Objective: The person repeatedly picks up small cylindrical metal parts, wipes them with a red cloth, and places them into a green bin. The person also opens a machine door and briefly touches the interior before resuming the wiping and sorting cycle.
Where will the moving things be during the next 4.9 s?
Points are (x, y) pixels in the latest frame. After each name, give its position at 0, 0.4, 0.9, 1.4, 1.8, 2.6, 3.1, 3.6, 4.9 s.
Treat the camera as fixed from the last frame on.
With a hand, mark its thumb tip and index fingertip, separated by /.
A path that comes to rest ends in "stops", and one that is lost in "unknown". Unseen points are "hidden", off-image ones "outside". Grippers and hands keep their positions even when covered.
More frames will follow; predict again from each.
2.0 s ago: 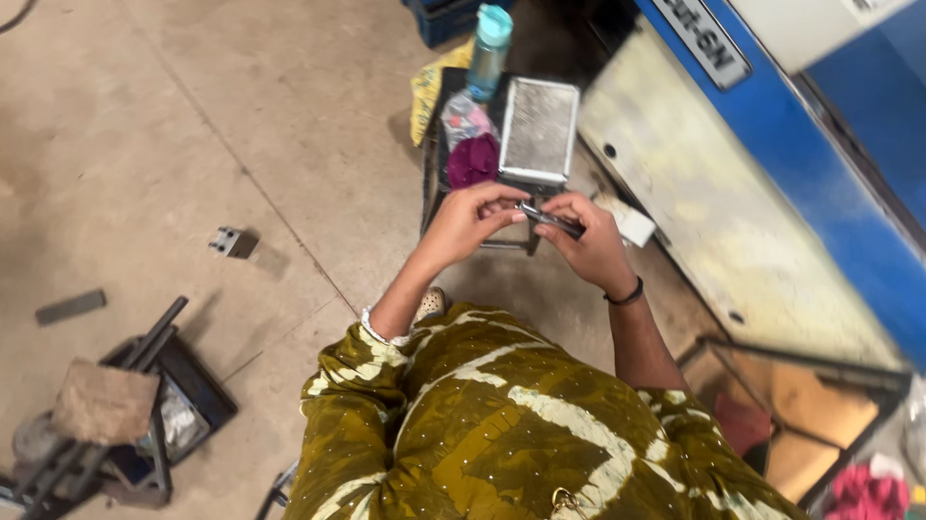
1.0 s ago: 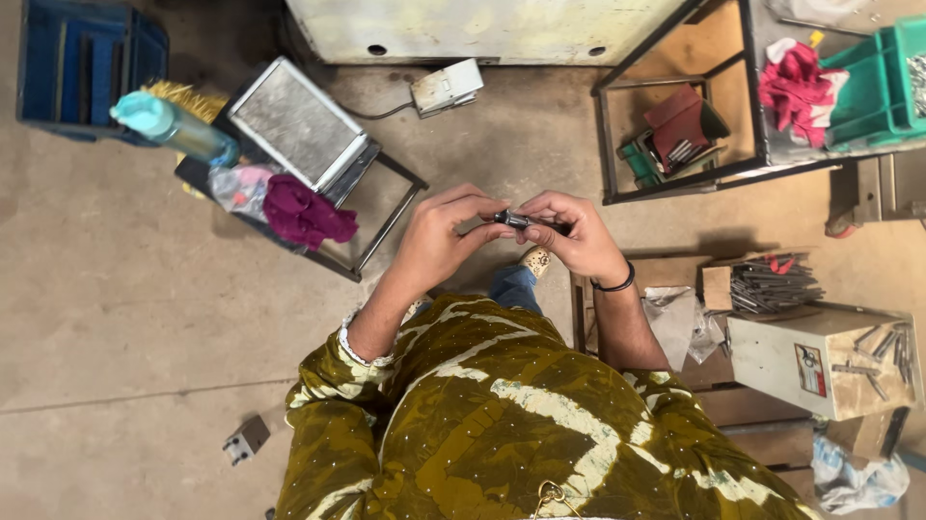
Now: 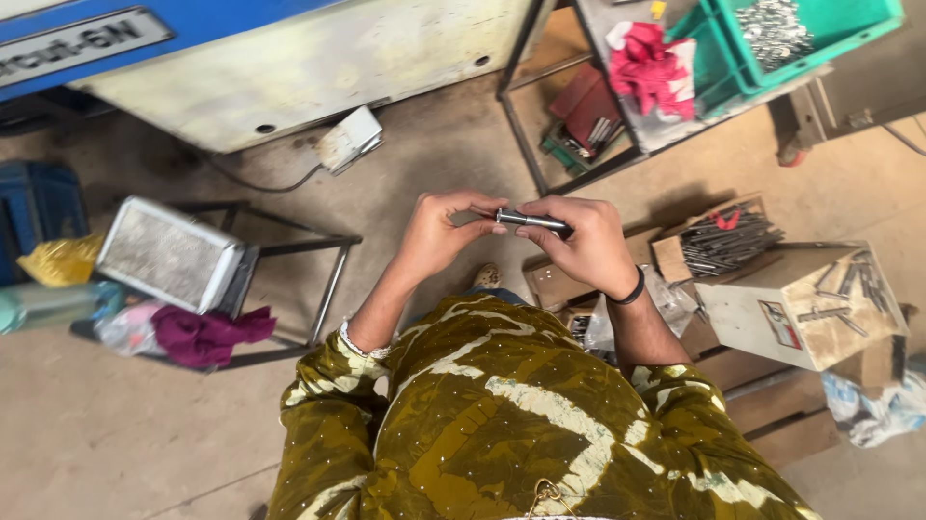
cylindrical steel plug gauge: (532, 221) (582, 181) (579, 171) (613, 192) (668, 246) (620, 196) (581, 184) (578, 182) (581, 195)
small metal ring: (499, 215) hidden hidden hidden hidden hidden hidden hidden (582, 194)
left hand: (499, 227)/(503, 204) (588, 189)/(590, 163) (574, 156)/(583, 163) (615, 172)/(623, 185) (678, 233)/(683, 240) (615, 181)/(631, 186) (569, 170)/(589, 171) (567, 173)/(587, 167) (565, 183)/(577, 158)
right hand: (524, 234)/(527, 215) (576, 195)/(568, 182) (612, 161)/(568, 199) (643, 184)/(595, 208) (694, 237)/(652, 261) (640, 183)/(596, 196) (599, 165)/(566, 195) (595, 166)/(568, 193) (611, 182)/(560, 205)

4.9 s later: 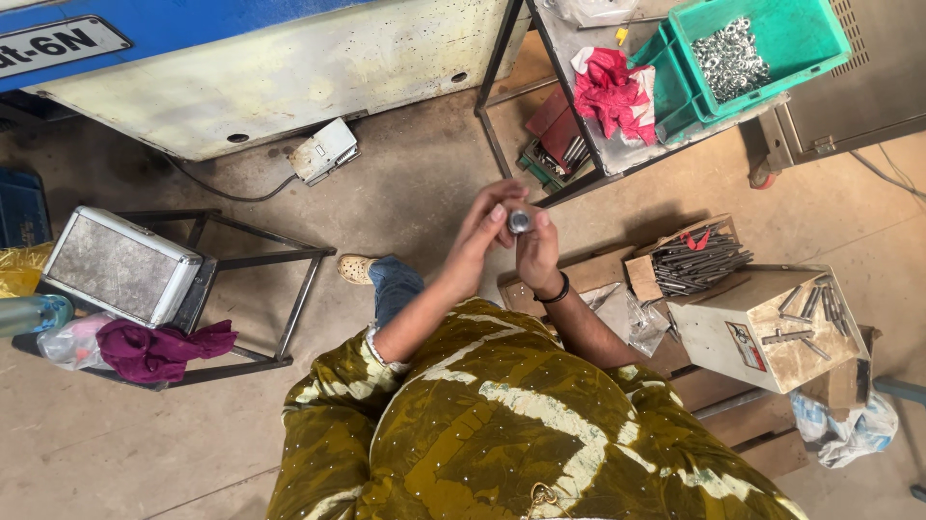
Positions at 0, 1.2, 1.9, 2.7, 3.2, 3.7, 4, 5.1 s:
cylindrical steel plug gauge: (519, 221) (521, 220) (520, 219) (521, 220) (515, 227) (517, 228) (595, 206) (508, 221)
small metal ring: (519, 221) (519, 220) (518, 219) (497, 213) (492, 219) (495, 221) (491, 218) (476, 209)
left hand: (498, 210)/(517, 184) (508, 211)/(518, 199) (509, 205)/(520, 198) (458, 187)/(462, 174) (483, 217)/(502, 214) (485, 217)/(500, 211) (353, 159)/(373, 147) (474, 221)/(482, 197)
right hand: (547, 211)/(501, 230) (533, 206)/(514, 235) (552, 202)/(504, 221) (514, 228)/(516, 210) (514, 236)/(518, 209) (510, 234)/(514, 230) (587, 210)/(588, 209) (502, 230)/(505, 210)

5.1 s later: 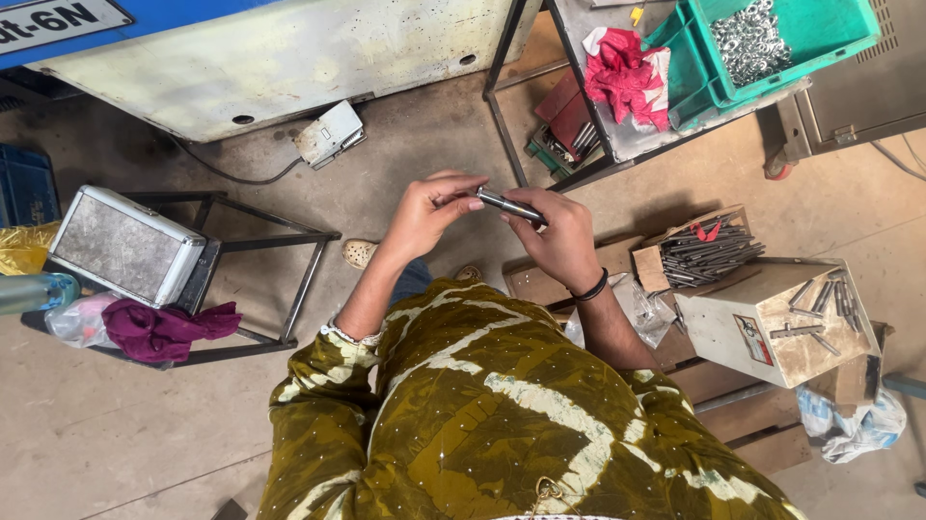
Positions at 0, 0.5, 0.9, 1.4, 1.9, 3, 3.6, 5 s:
cylindrical steel plug gauge: (511, 207) (505, 211) (505, 215) (507, 220) (508, 223) (507, 242) (517, 218) (508, 228)
small metal ring: (479, 194) (477, 201) (476, 205) (484, 214) (487, 217) (484, 239) (469, 187) (481, 218)
left hand: (476, 206)/(485, 182) (474, 212)/(481, 188) (474, 217)/(479, 195) (481, 225)/(493, 204) (478, 227)/(486, 205) (479, 230)/(492, 232) (456, 190)/(467, 172) (479, 230)/(482, 204)
right hand: (504, 216)/(508, 195) (502, 220)/(503, 201) (499, 223)/(500, 203) (499, 228)/(502, 205) (497, 232)/(511, 212) (501, 248)/(506, 244) (506, 227)/(511, 209) (510, 235)/(510, 216)

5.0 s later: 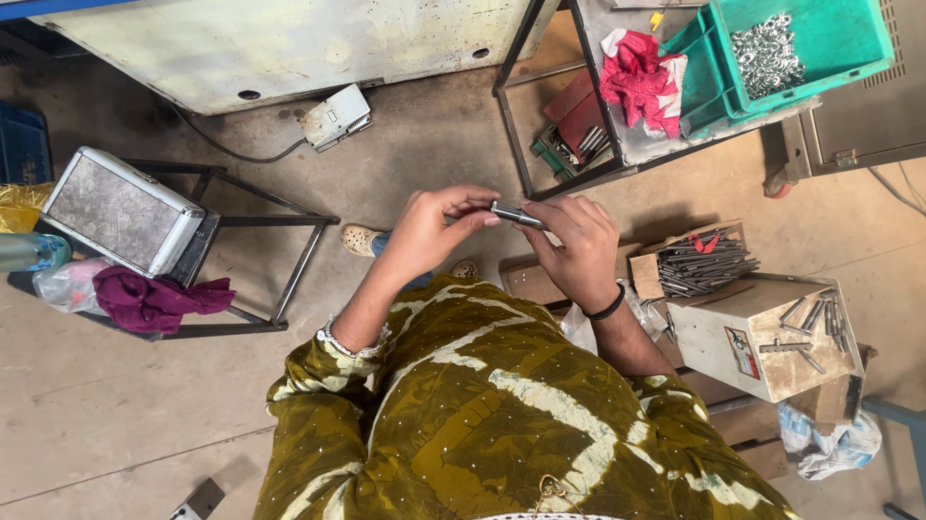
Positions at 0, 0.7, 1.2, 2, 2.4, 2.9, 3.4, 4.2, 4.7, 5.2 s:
cylindrical steel plug gauge: (521, 218) (513, 220) (507, 224) (502, 212) (504, 194) (486, 135) (556, 104) (532, 21) outside outside
small metal ring: (495, 207) (487, 211) (487, 217) (486, 206) (482, 196) (469, 128) (544, 76) hidden hidden hidden
left hand: (492, 218)/(497, 193) (486, 225)/(494, 200) (486, 222)/(486, 214) (478, 213)/(485, 196) (471, 190)/(490, 189) (464, 120)/(474, 125) (540, 68)/(550, 72) (699, 0)/(701, 4) outside outside
right hand: (522, 226)/(525, 205) (509, 231)/(514, 205) (500, 232)/(504, 211) (489, 216)/(495, 199) (493, 198)/(505, 185) (465, 137)/(492, 155) (543, 101)/(558, 130) (687, 59)/(672, 81) outside outside

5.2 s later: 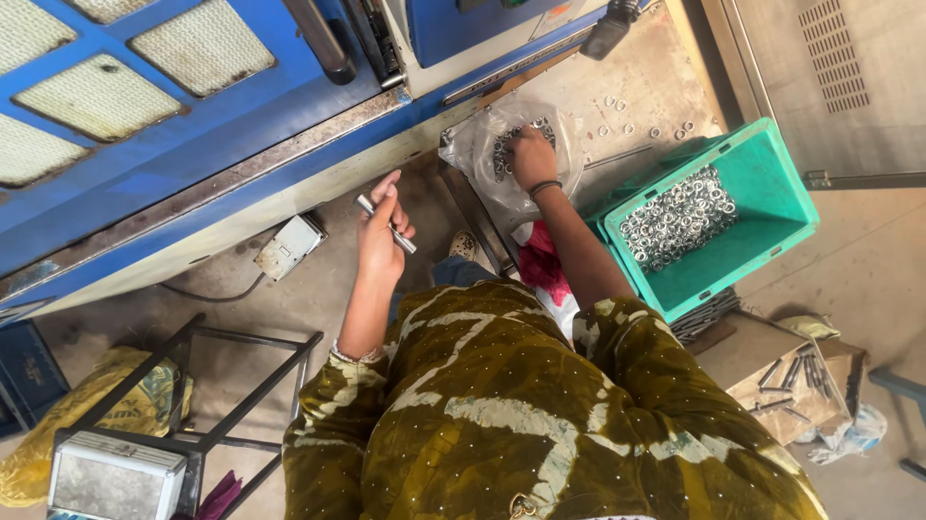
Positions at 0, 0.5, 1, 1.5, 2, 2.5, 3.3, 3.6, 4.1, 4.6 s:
cylindrical steel plug gauge: (386, 224) (315, 156) outside (224, 16) outside outside outside stops
small metal ring: hidden (512, 146) (474, 158) (376, 169) (194, 126) outside outside hidden hidden hidden
blue sliding machine door: (152, 101) (152, 101) outside outside outside outside outside outside outside outside
left hand: (389, 189)/(398, 176) (319, 123)/(354, 131) outside/(351, 8) outside/(256, 15) outside/(33, 190) outside outside outside outside outside
right hand: (508, 154)/(507, 149) (528, 143)/(521, 144) (492, 160)/(492, 152) (395, 175)/(394, 161) (236, 116)/(212, 114) outside outside outside outside outside

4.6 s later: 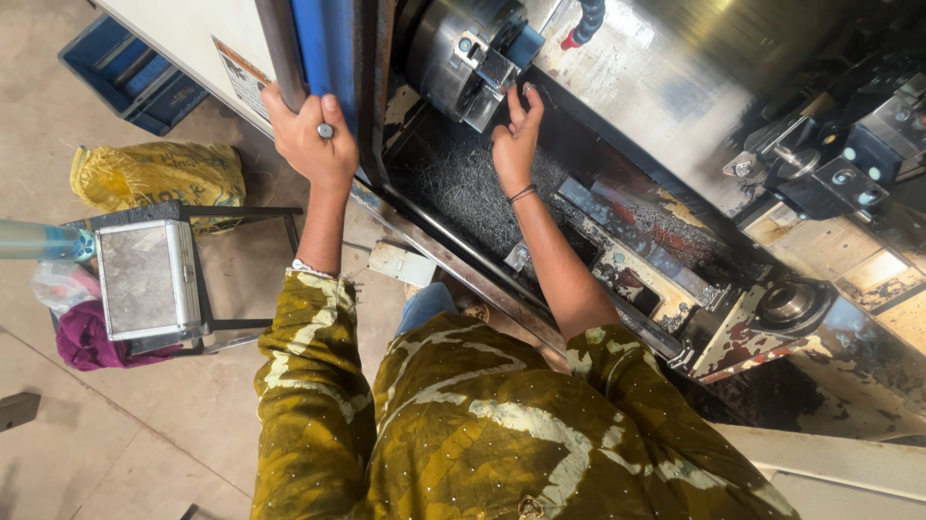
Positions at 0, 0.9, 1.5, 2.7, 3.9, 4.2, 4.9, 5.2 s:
cylindrical steel plug gauge: (326, 131) (442, 254) (599, 362) (691, 443) outside outside stops
blue sliding machine door: (326, 65) (398, 74) (547, 166) (694, 270) (646, 382) stops
left hand: (330, 91)/(324, 112) (470, 236)/(463, 244) (629, 381)/(604, 380) (731, 464)/(708, 453) outside outside outside outside
right hand: (501, 129)/(528, 87) (587, 220)/(615, 213) outside outside outside outside stops

